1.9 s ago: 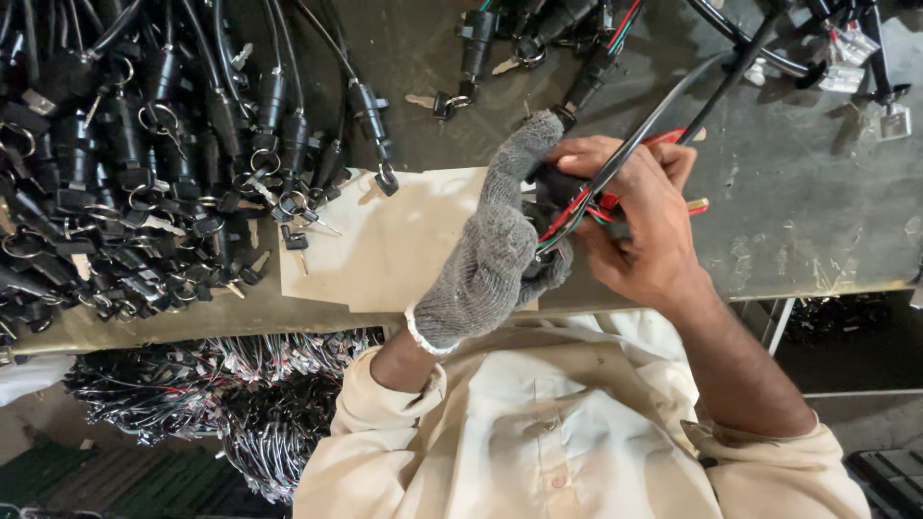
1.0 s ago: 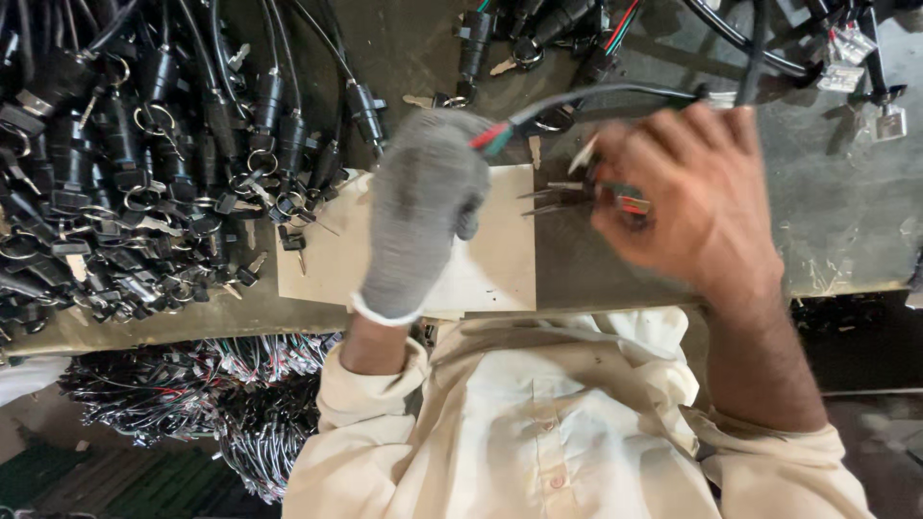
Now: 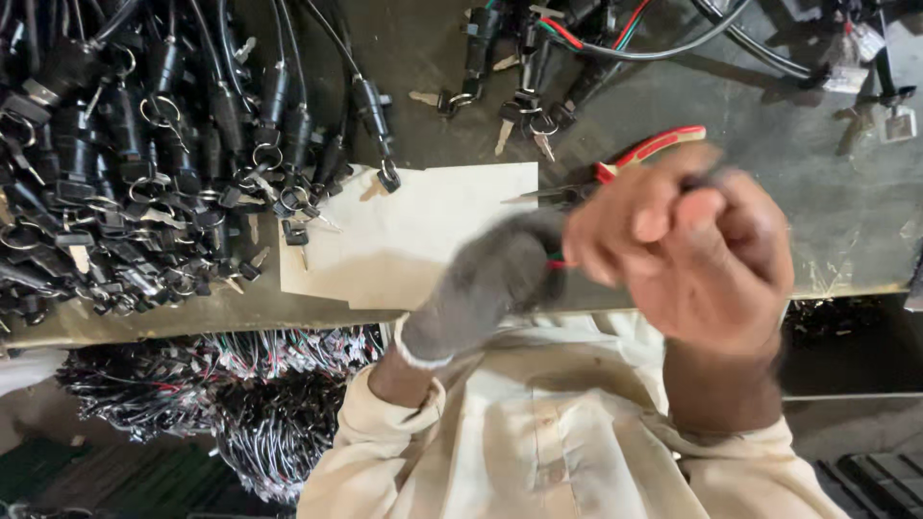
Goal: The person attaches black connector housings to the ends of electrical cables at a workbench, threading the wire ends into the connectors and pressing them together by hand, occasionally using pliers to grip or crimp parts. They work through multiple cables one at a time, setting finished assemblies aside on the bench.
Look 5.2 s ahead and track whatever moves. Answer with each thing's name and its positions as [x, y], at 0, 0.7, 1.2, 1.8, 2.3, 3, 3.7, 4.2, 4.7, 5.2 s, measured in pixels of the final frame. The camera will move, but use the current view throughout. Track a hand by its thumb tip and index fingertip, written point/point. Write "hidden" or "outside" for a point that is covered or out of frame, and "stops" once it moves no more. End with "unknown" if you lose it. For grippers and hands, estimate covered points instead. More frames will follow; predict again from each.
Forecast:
red and yellow needle-nose pliers: [606, 180] [606, 180] [606, 180] [606, 180] [606, 180] [606, 180] [606, 180] [606, 180] [663, 251] [612, 251]
black key switch with cable: [555, 259] [514, 300] [667, 393] [533, 245] [568, 250] [590, 239] [552, 296] [507, 217] [580, 266] [556, 289]
left hand: [542, 250]/[565, 238] [484, 315]/[518, 270] [701, 429]/[703, 356] [559, 281]/[568, 253] [570, 270]/[549, 237] [584, 275]/[580, 234] [574, 339]/[590, 306] [512, 230]/[532, 199] [554, 279]/[584, 242] [549, 319]/[550, 228]
right hand: [656, 234]/[592, 254] [544, 314]/[543, 275] outside [580, 263]/[554, 218] [580, 273]/[582, 214] [591, 262]/[581, 216] [590, 324]/[544, 264] [557, 273]/[605, 178] [631, 256]/[620, 202] [569, 240]/[613, 222]

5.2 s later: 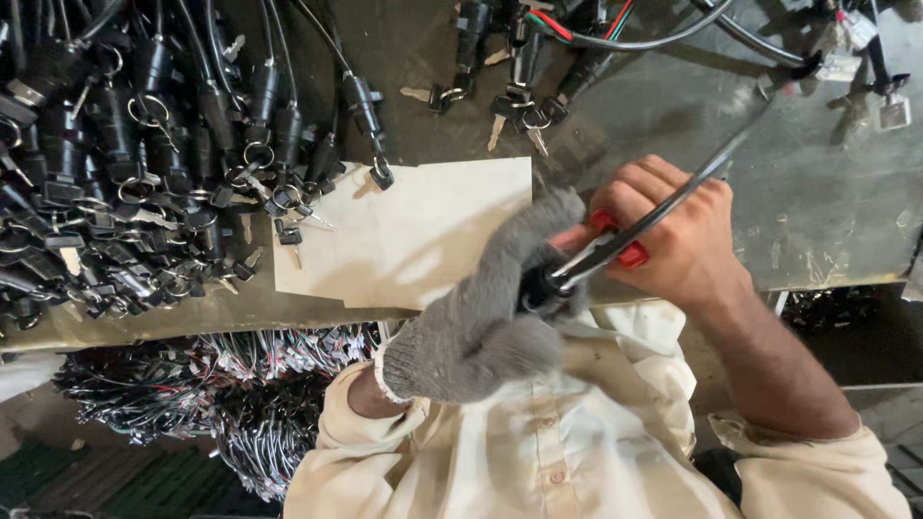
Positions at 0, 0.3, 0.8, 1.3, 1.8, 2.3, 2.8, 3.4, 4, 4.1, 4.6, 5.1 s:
red and yellow needle-nose pliers: [609, 242] [591, 250] [591, 252] [603, 274] [589, 209] [616, 177] stops
black key switch with cable: [551, 281] [536, 261] [556, 242] [558, 304] [376, 227] [268, 25] stops
black key switch with cable: [526, 52] [526, 52] [526, 52] [526, 52] [526, 52] [602, 132] [562, 236] [486, 281] [637, 359] [600, 316] [551, 221] [574, 238]
left hand: [545, 312]/[543, 219] [561, 278]/[536, 191] [540, 264]/[535, 191] [557, 342]/[575, 244] [412, 227]/[370, 170] [498, 224]/[460, 131] [545, 236]/[564, 212] [455, 311]/[507, 285] [622, 362]/[628, 348] [578, 323]/[598, 281] [548, 242]/[529, 206] [575, 259]/[561, 200]
right hand: [565, 233]/[609, 214] [575, 259]/[583, 220] [565, 265]/[598, 232] [555, 267]/[584, 243] [559, 239]/[604, 173] [620, 146]/[587, 125] [657, 251]/[609, 245] [541, 293]/[553, 267] outside/[905, 308] outside [569, 249]/[577, 194] [592, 247]/[577, 202]

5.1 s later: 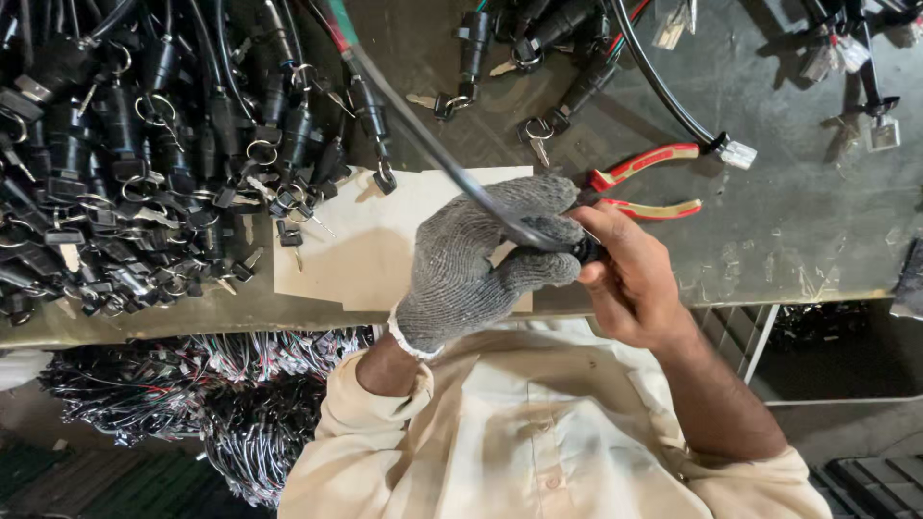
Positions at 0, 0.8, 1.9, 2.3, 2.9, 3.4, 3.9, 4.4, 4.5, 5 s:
red and yellow needle-nose pliers: [611, 192] [611, 192] [677, 205] [584, 258] [586, 252] [581, 258] [590, 267] [594, 282] [594, 276] [591, 205]
black key switch with cable: [570, 248] [557, 254] [566, 243] [552, 285] [531, 277] [529, 276] [552, 266] [548, 319] [545, 314] [240, 191]
left hand: [570, 268]/[558, 211] [563, 293]/[579, 240] [531, 266]/[553, 235] [534, 285]/[557, 253] [514, 277]/[522, 201] [553, 310]/[510, 215] [551, 290]/[525, 224] [550, 371]/[568, 274] [543, 359]/[568, 264] [290, 223]/[228, 150]
right hand: [587, 257]/[574, 213] [565, 274]/[527, 243] [662, 229]/[657, 186] [558, 256]/[587, 227] [535, 235]/[597, 232] [566, 261]/[588, 234] [571, 266]/[603, 251] [549, 275]/[582, 257] [549, 278]/[577, 252] [572, 193]/[625, 127]

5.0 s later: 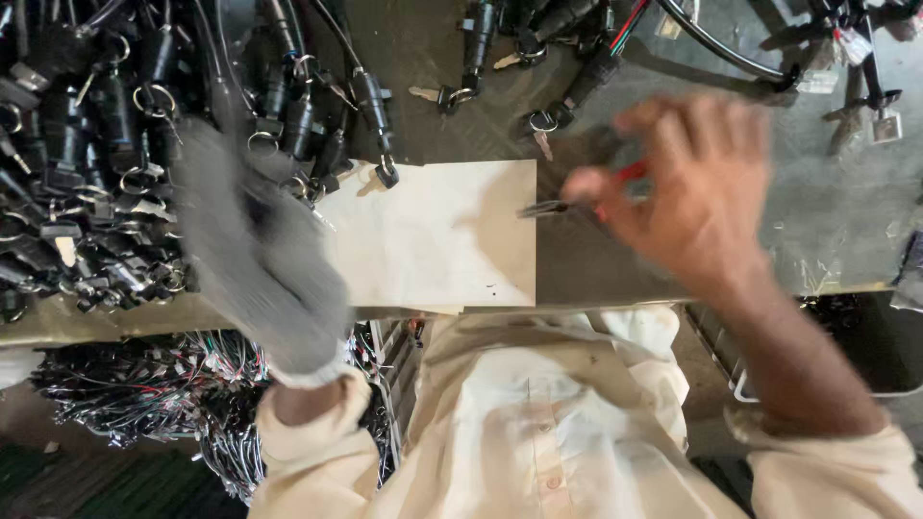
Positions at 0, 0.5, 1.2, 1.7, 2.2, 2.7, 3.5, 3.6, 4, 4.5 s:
black key switch with cable: [245, 180] [266, 80] stops
black key switch with cable: [480, 35] [487, 133] [496, 252] [512, 295] [669, 395] [623, 294] [562, 240] [566, 237] [569, 227] [561, 246]
left hand: [297, 211]/[234, 136] [445, 175]/[384, 93] [503, 249]/[524, 234] [423, 299]/[487, 286] [664, 435]/[675, 358] [591, 299]/[624, 307] [557, 252]/[527, 197] [562, 256]/[533, 199] [558, 248]/[537, 185] [566, 280]/[580, 235]

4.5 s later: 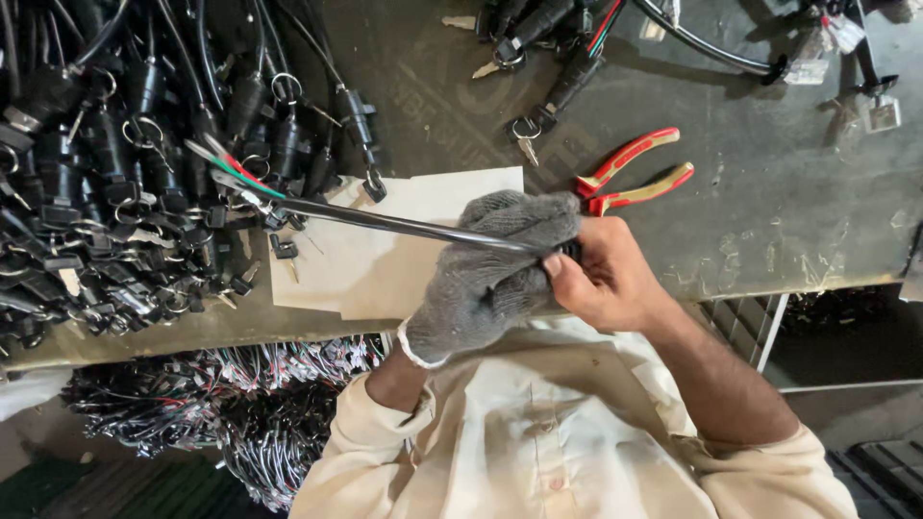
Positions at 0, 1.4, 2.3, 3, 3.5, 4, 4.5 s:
red and yellow needle-nose pliers: [598, 193] [594, 242] [583, 260] [592, 274] [574, 206] [606, 181] [606, 181]
black key switch with cable: [551, 252] [542, 288] [537, 264] [550, 310] [407, 238] hidden hidden
black key switch with cable and white plug: [698, 42] [698, 42] [698, 42] [698, 42] [698, 42] [639, 165] [595, 256]
left hand: [554, 288]/[566, 242] [540, 297]/[556, 238] [529, 279]/[509, 223] [556, 346]/[567, 252] [421, 233]/[358, 169] [473, 181]/[423, 111] [551, 281]/[564, 255]
right hand: [552, 280]/[543, 272] [577, 250]/[589, 214] [580, 262]/[599, 238] [541, 267]/[575, 247] [544, 239]/[588, 174] [623, 8]/[621, 10] [663, 192]/[607, 177]

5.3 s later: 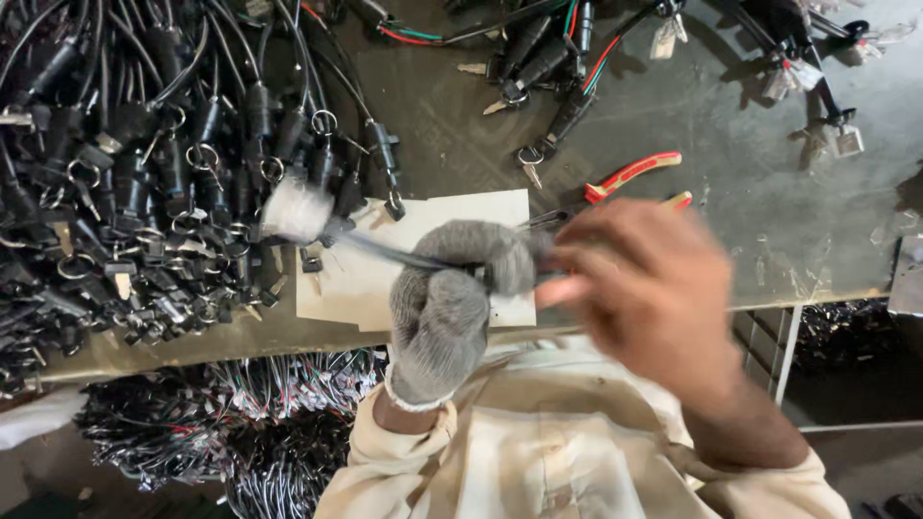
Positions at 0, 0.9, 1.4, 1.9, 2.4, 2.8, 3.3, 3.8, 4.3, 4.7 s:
red and yellow needle-nose pliers: [609, 195] [609, 195] [609, 195] [609, 195] [609, 195] [609, 195] [609, 195] [608, 209] [587, 259] [588, 264]
black key switch with cable and white plug: [483, 270] [531, 247] [556, 269] [562, 265] [580, 251] [563, 267] [542, 258] [516, 254] [545, 298] [535, 295]
left hand: [484, 273]/[509, 250] [518, 262]/[543, 243] [541, 285]/[533, 250] [563, 275]/[545, 242] [566, 287]/[538, 221] [570, 294]/[577, 250] [555, 275]/[563, 258] [505, 257]/[518, 229] [539, 299]/[543, 248] [536, 314]/[526, 232]
right hand: [550, 301]/[576, 272] [597, 235]/[564, 209] [565, 289]/[577, 221] [573, 277]/[569, 235] [578, 266]/[576, 261] [559, 279]/[532, 266] [570, 283]/[559, 244] [592, 243]/[619, 177] [585, 270]/[583, 240] [551, 273]/[588, 247]

